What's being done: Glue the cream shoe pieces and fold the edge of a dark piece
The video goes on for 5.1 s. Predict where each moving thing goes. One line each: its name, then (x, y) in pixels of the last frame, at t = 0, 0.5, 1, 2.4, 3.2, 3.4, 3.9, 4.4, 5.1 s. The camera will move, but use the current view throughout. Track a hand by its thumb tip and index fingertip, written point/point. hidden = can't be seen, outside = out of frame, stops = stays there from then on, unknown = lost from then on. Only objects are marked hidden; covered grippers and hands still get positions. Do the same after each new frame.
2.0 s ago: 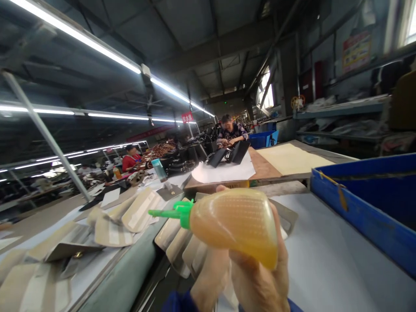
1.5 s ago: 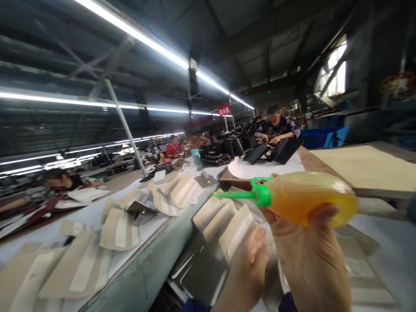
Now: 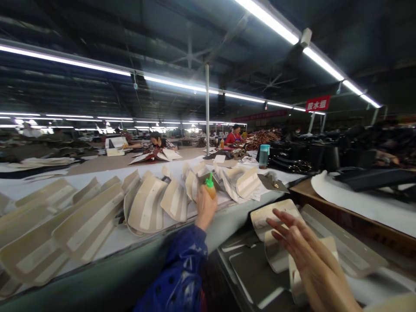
curled cream shoe piece: (315, 264) (315, 264) (315, 264) (315, 264) (318, 268) (320, 269) (329, 267) (345, 265) (334, 265)
curled cream shoe piece: (276, 252) (276, 252) (276, 252) (276, 252) (276, 252) (276, 252) (301, 234) (315, 233) (299, 236)
left hand: (216, 193)/(210, 186) (217, 211)/(213, 196) (220, 268)/(226, 258) (252, 279)/(257, 275) (289, 269)/(283, 267) (291, 266)/(287, 264) (298, 266)/(294, 266) (322, 274)/(316, 271) (258, 292)/(264, 293)
right hand: (290, 226)/(279, 213) (244, 278)/(247, 270) (243, 280)/(245, 273) (256, 277)/(259, 281) outside unknown

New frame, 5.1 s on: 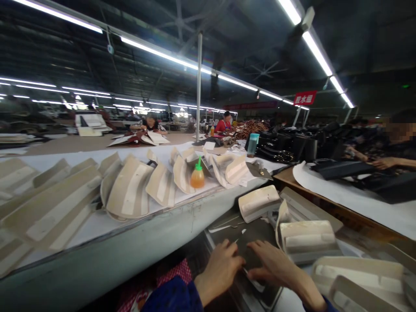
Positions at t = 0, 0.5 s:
left hand: (241, 263)/(246, 264) (229, 234)/(228, 233)
right hand: (250, 272)/(247, 248) (236, 235)/(243, 240)

